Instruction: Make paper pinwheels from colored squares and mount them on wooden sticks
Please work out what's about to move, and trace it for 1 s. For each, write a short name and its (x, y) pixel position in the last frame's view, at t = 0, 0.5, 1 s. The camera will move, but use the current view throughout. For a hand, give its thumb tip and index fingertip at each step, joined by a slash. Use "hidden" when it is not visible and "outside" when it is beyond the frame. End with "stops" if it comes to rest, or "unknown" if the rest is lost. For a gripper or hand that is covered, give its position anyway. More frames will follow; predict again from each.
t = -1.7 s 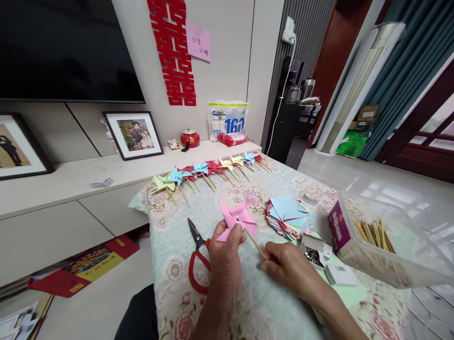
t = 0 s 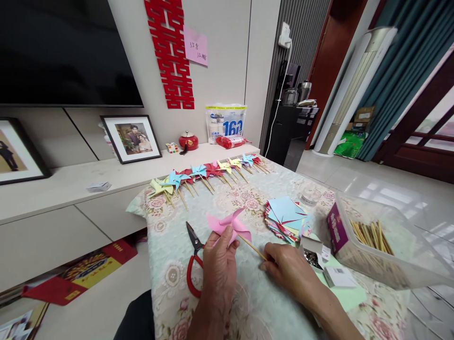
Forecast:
pink paper pinwheel on a wooden stick: (231, 227) (216, 224) (222, 215)
left hand: (234, 226)/(228, 224) (218, 224)/(212, 227) (222, 222)/(221, 224)
right hand: (267, 265)/(269, 267) (270, 255)/(267, 261) (266, 251)/(266, 259)

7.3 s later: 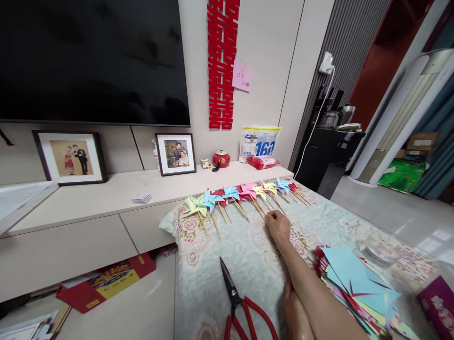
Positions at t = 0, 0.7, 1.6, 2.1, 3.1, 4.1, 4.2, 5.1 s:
light blue paper square: (353, 274) (353, 274) (351, 268) (350, 267) (360, 289) (330, 310) stops
right hand: (265, 215)/(268, 212) (292, 288)/(285, 291) (374, 297)/(354, 277) (368, 283)/(359, 286) (385, 295)/(374, 298) (352, 306)/(338, 284) (350, 309)/(338, 287) (351, 310)/(337, 282)

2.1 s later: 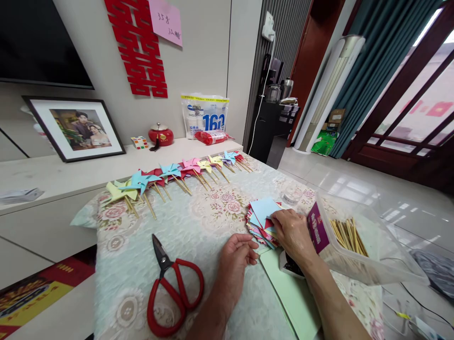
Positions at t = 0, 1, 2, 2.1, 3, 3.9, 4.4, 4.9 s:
light blue paper square: (265, 211) (259, 223) (237, 245) (239, 246) (240, 244) (233, 242) (239, 235) (220, 275)
red-handled scissors: (170, 276) (170, 276) (170, 276) (170, 276) (170, 276) (170, 276) (169, 272) (145, 276)
left hand: (253, 244)/(251, 239) (233, 232)/(241, 238) (243, 242)/(242, 232) (245, 243)/(244, 235) (242, 242)/(240, 230) (233, 244)/(232, 236) (199, 307)/(213, 288) (150, 339)/(168, 301)
right hand: (275, 218)/(270, 222) (272, 222)/(267, 226) (251, 237)/(248, 225) (250, 239)/(248, 227) (253, 239)/(247, 224) (251, 251)/(235, 235) (254, 237)/(251, 239) (234, 268)/(234, 274)

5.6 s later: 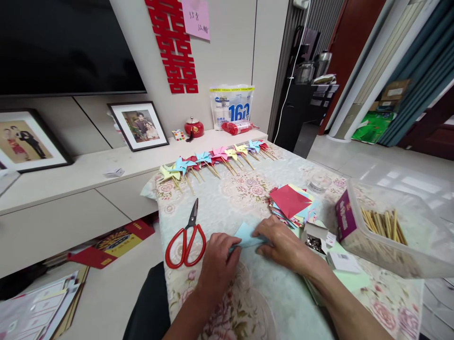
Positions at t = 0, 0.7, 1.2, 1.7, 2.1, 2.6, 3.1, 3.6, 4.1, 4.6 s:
light blue paper square: (246, 235) (244, 240) (246, 239) (242, 250) (239, 249) (237, 249) (242, 247) (242, 249) (236, 247) (244, 239)
left hand: (238, 246)/(241, 244) (231, 243)/(233, 234) (233, 248)/(241, 237) (264, 286)/(268, 267) (260, 284)/(262, 263) (257, 283)/(257, 262) (255, 284)/(261, 266) (244, 273)/(243, 263) (245, 267)/(242, 260) (247, 242)/(246, 233)
right hand: (262, 248)/(253, 238) (259, 239)/(252, 223) (257, 238)/(250, 223) (257, 236)/(250, 225) (254, 240)/(248, 227) (256, 245)/(251, 236) (255, 239)/(250, 223) (256, 237)/(250, 221) (247, 258)/(234, 236) (249, 244)/(244, 218)

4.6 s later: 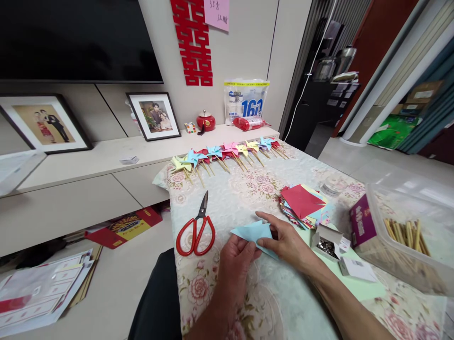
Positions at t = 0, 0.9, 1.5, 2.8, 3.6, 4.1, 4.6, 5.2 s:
light blue paper square: (255, 234) (260, 241) (261, 243) (262, 245) (260, 245) (256, 244) stops
left hand: (259, 238)/(257, 229) (265, 244)/(261, 235) (266, 241)/(263, 239) (265, 242)/(264, 242) (257, 238)/(255, 240) (250, 278)/(258, 256) (267, 286)/(263, 258) (268, 287)/(263, 258)

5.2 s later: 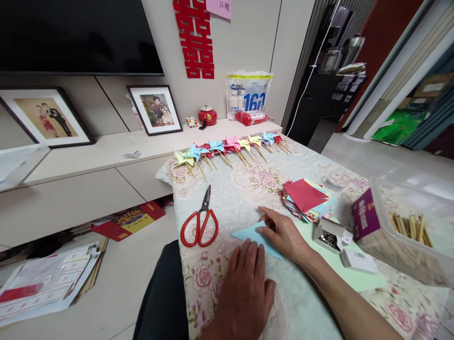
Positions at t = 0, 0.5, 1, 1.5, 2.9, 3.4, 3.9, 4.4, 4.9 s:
left hand: (270, 277)/(265, 250) (264, 274)/(265, 252) (228, 235)/(236, 230) (232, 234)/(234, 231) (236, 242)/(233, 247) (235, 245)/(235, 248) (238, 246)/(244, 239) (269, 286)/(263, 253) (269, 285)/(262, 255)
right hand: (261, 226)/(257, 209) (277, 255)/(260, 243) (275, 265)/(260, 256) (274, 265)/(260, 258) (268, 266)/(255, 248) (266, 268)/(255, 249) (265, 268)/(254, 250) (266, 269)/(258, 252) (270, 263)/(267, 256)

